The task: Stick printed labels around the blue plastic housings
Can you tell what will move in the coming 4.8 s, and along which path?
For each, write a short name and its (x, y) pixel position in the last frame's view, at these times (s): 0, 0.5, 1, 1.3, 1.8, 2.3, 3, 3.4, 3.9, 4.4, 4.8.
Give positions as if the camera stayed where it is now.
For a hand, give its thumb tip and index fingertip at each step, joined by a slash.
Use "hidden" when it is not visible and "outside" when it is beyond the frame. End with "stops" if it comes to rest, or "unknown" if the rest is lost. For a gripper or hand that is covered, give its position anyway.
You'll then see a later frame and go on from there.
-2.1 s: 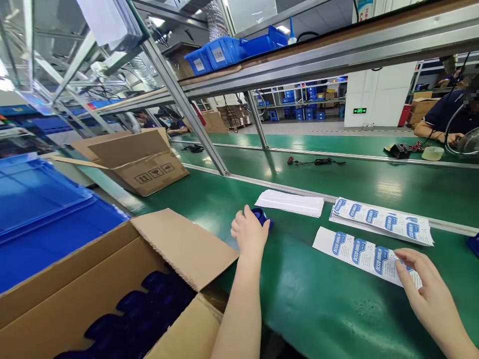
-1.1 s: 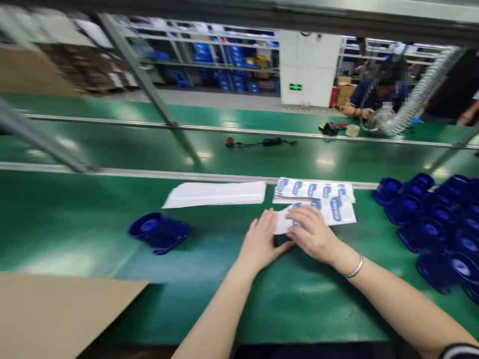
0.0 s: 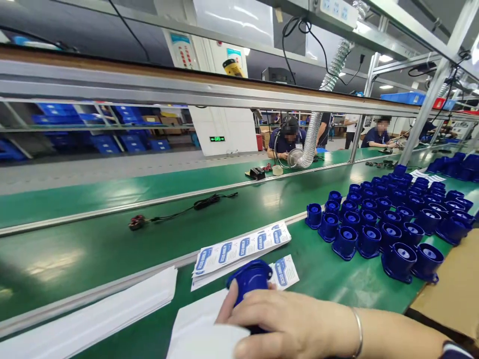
blue plastic housing: (250, 283) (228, 313) (230, 306) (228, 309) (233, 305) (238, 305) (238, 303) (239, 304) (239, 303) stops
blue and white printed label: (210, 342) (260, 280) (270, 290) (271, 296) (267, 297) stops
right hand: outside (263, 281)/(272, 272) (266, 296)/(277, 288) (261, 305)/(279, 296) (256, 307)/(267, 298) (255, 306)/(268, 301) (254, 307)/(268, 300) (256, 307)/(268, 301) (255, 306)/(269, 302) (255, 305)/(266, 301) (256, 305)/(265, 300)

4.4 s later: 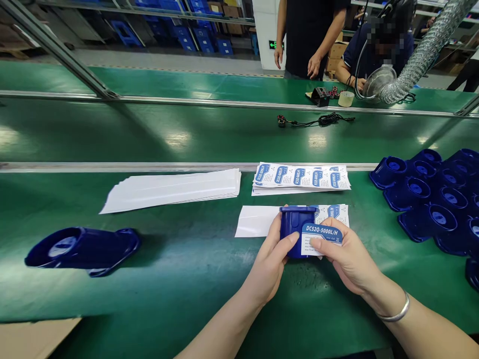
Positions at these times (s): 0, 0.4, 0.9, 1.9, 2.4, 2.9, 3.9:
blue plastic housing: (298, 231) (297, 231) (298, 233) (296, 231) (300, 235) (301, 251) (316, 268)
blue and white printed label: (321, 239) (321, 239) (321, 240) (314, 235) (314, 242) (309, 260) (313, 277)
left hand: (297, 227)/(290, 205) (297, 228)/(288, 206) (294, 225)/(288, 208) (298, 229)/(292, 207) (301, 240)/(296, 217) (290, 255)/(298, 230) (312, 239)/(332, 255)
right hand: (312, 241)/(319, 238) (313, 242)/(319, 238) (314, 242)/(316, 234) (323, 226)/(323, 225) (331, 228)/(345, 250) (329, 237)/(340, 263) (341, 246)/(308, 229)

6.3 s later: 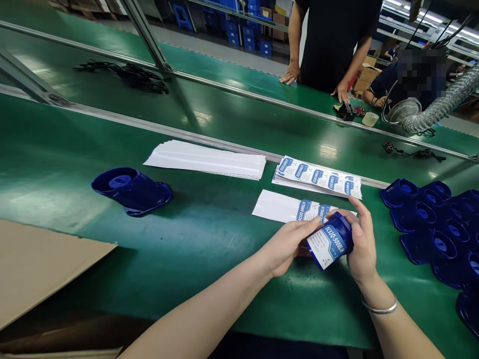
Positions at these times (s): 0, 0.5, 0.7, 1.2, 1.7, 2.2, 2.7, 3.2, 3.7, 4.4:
blue plastic housing: (329, 241) (334, 244) (335, 243) (332, 239) (336, 241) (342, 238) (344, 236) (337, 227) (343, 225) (196, 206)
blue and white printed label: (326, 246) (332, 249) (335, 248) (333, 241) (337, 245) (347, 241) (346, 238) (336, 228) (343, 225) hidden
left hand: (329, 225)/(332, 233) (331, 228)/(334, 237) (333, 232)/(336, 237) (342, 260)/(334, 232) (325, 223)/(334, 226) (330, 229)/(334, 227) (336, 264)/(330, 219) (334, 241)/(314, 206) (329, 246)/(324, 210) (214, 196)/(196, 180)
right hand: (351, 224)/(349, 201) (358, 228)/(357, 201) (357, 226)/(359, 200) (348, 224)/(354, 198) (359, 227)/(359, 198) (358, 222)/(360, 198) (350, 213)/(354, 196) (345, 214)/(343, 201) (350, 209)/(341, 199) (344, 213)/(336, 205)

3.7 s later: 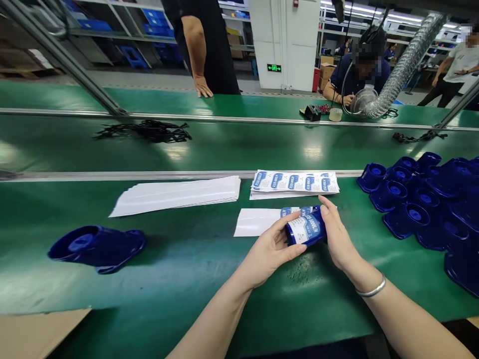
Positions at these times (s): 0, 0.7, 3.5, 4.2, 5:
blue plastic housing: (306, 226) (176, 242) hidden (124, 246) (124, 246)
blue plastic housing: hidden hidden (270, 212) (284, 226) (295, 228)
blue and white printed label: (304, 227) hidden hidden (139, 232) (139, 232)
blue and white printed label: (290, 219) (290, 219) (295, 220) (325, 224) (331, 229)
left hand: (308, 248)/(302, 214) (190, 231)/(168, 220) (267, 202)/(280, 199) (289, 224)/(295, 213) (299, 235)/(301, 216)
right hand: (325, 206)/(319, 198) (322, 211)/(317, 204) (300, 242)/(308, 218) (324, 222)/(325, 212) (327, 230)/(332, 229)

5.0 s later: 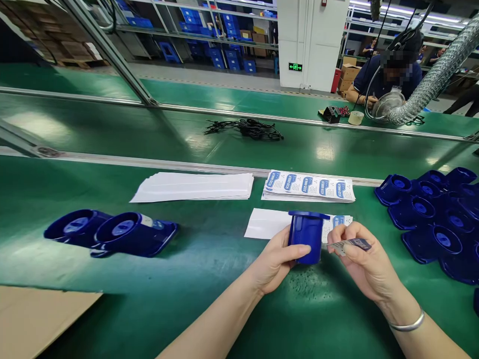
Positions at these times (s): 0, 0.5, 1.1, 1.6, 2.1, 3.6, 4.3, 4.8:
blue and white printed label: (348, 246) (336, 249) (351, 309) (335, 246) (333, 246) stops
left hand: (312, 248)/(314, 224) (312, 235)/(314, 220) (299, 232)/(310, 222) (314, 239)/(313, 217) (314, 238)/(315, 222) (321, 248)/(315, 224) (322, 247)/(314, 222) (318, 236)/(313, 221)
right hand: (346, 248)/(350, 246) (327, 251)/(336, 251) (343, 323)/(347, 303) (326, 250)/(331, 246) (323, 249)/(330, 245) (323, 248)/(330, 246) (324, 246)/(329, 241) (320, 249)/(327, 244)

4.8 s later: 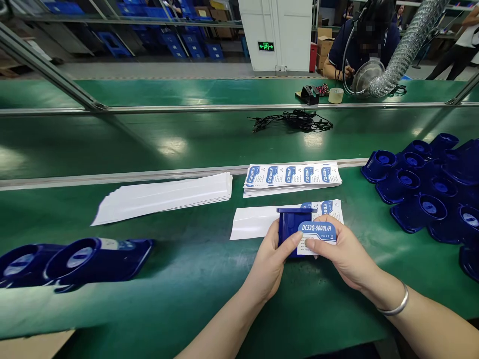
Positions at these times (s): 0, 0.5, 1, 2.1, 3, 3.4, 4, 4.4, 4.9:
blue plastic housing: (295, 232) (298, 230) (303, 233) (304, 234) (292, 232) (285, 226) (281, 226) (289, 232) (266, 237)
blue and white printed label: (317, 238) (321, 236) (326, 243) (327, 244) (310, 239) (304, 232) (296, 231) (307, 238) (278, 245)
left hand: (302, 229)/(299, 213) (309, 237)/(304, 216) (315, 243)/(306, 220) (316, 247)/(307, 221) (286, 223)/(294, 212) (276, 218)/(289, 208) (267, 216)/(283, 209) (292, 237)/(292, 215) (260, 251)/(267, 216)
right hand: (305, 243)/(313, 234) (316, 223)/(315, 230) (319, 231)/(321, 240) (319, 227)/(325, 237) (314, 265)/(297, 239) (316, 293)/(298, 261) (314, 347)/(288, 322) (323, 226)/(330, 241) (344, 205)/(345, 224)

